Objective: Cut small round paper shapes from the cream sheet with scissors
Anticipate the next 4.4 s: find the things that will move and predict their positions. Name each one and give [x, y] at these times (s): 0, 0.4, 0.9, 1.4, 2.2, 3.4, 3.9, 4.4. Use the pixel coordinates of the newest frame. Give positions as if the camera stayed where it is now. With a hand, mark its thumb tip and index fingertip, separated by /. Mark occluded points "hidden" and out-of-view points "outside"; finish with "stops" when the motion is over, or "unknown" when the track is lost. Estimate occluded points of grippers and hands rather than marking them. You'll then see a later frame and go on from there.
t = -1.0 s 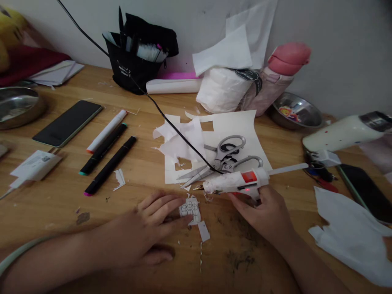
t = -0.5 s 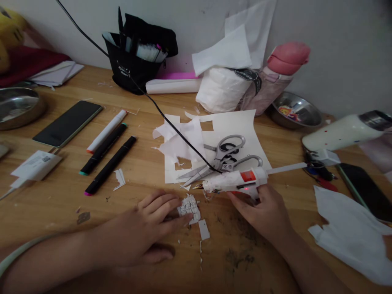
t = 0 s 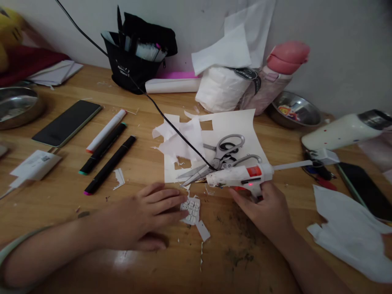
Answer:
white hot glue gun: [242, 176] [247, 173] [245, 171] [243, 172] [254, 165] stops
paper keypad of small round keys: [191, 211] [193, 222] [192, 232] [192, 237] [194, 233] [190, 231] stops
left hand: [165, 246]/[188, 217] [162, 259]/[191, 228] [169, 250]/[193, 222] [174, 256]/[195, 237] [186, 282]/[210, 261] [206, 199]/[204, 203] [194, 196]/[192, 201] [153, 175]/[161, 172]
right hand: [232, 189]/[244, 189] [233, 187]/[248, 188] [232, 186]/[244, 183] [232, 186]/[243, 182] [236, 181]/[251, 178] [237, 180]/[249, 172] stops

